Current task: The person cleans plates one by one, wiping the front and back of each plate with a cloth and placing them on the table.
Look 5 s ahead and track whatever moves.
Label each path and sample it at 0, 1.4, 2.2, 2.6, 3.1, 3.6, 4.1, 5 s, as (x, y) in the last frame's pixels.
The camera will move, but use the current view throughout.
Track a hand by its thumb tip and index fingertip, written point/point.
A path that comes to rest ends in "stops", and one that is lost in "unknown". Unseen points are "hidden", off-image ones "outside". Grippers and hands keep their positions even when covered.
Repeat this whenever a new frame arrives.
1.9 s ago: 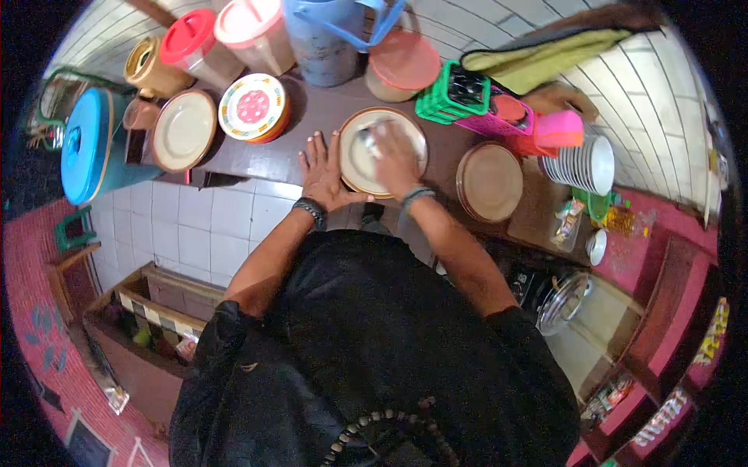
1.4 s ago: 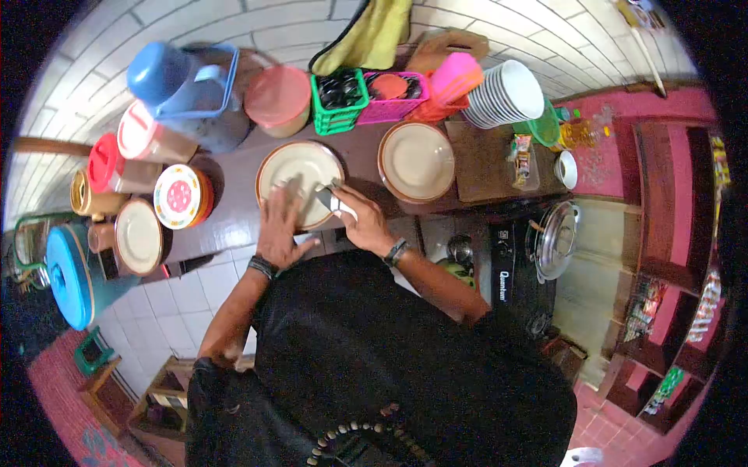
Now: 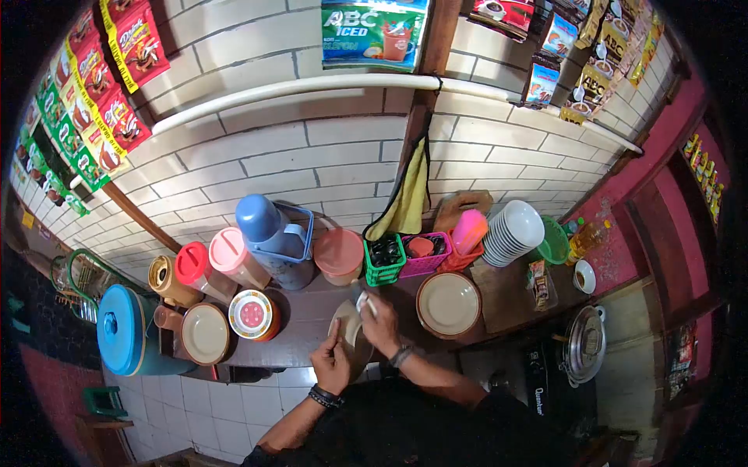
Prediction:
cream plate with brown rim: (349, 339) (324, 337) (305, 333) (312, 339) (302, 336) (305, 343) (319, 351) (290, 324)
white and dark checked cloth: (366, 304) (308, 337) (351, 307) (319, 319) (322, 339) (347, 288) (367, 296) (325, 337)
left hand: (336, 341)/(335, 319) (286, 327)/(298, 321) (277, 327)/(274, 313) (296, 330)/(291, 316) (283, 327)/(280, 314) (301, 340)/(300, 328) (304, 339)/(311, 324) (253, 325)/(256, 314)
right hand: (358, 307)/(358, 290) (321, 364)/(304, 348) (349, 319)/(350, 297) (333, 336)/(317, 316) (336, 348)/(320, 338) (343, 297)/(342, 286) (356, 305)/(351, 290) (331, 345)/(318, 332)

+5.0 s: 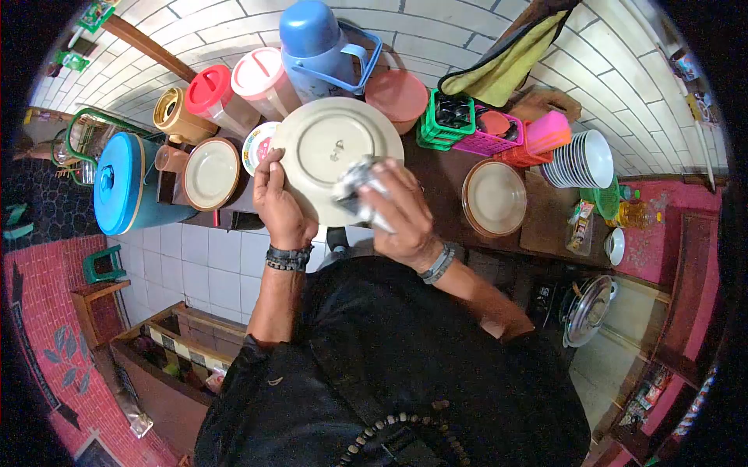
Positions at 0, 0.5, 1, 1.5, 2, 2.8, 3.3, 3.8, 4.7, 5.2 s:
cream plate with brown rim: (337, 160) (365, 204) (320, 163) (441, 217) (496, 210) (496, 202) (496, 197) stops
white and dark checked cloth: (362, 190) (339, 158) (379, 167) (382, 166) (382, 166) (382, 166) (382, 166) (382, 166) (382, 166) (375, 158)
left hand: (272, 161)/(279, 148) (324, 192)/(332, 183) (272, 182)/(276, 165) (440, 210)/(443, 167) (476, 195)/(474, 171) (470, 195)/(474, 164) (472, 189)/(464, 161) (408, 199)/(399, 219) (201, 190)/(193, 191) (197, 182)/(186, 182)
right hand: (372, 203)/(362, 182) (359, 175)/(352, 146) (391, 158)/(397, 145) (470, 218)/(456, 186) (520, 216)/(533, 201) (517, 208)/(529, 194) (521, 202)/(534, 190) (629, 325)/(606, 303) (310, 221)/(303, 200) (364, 173)/(383, 141)

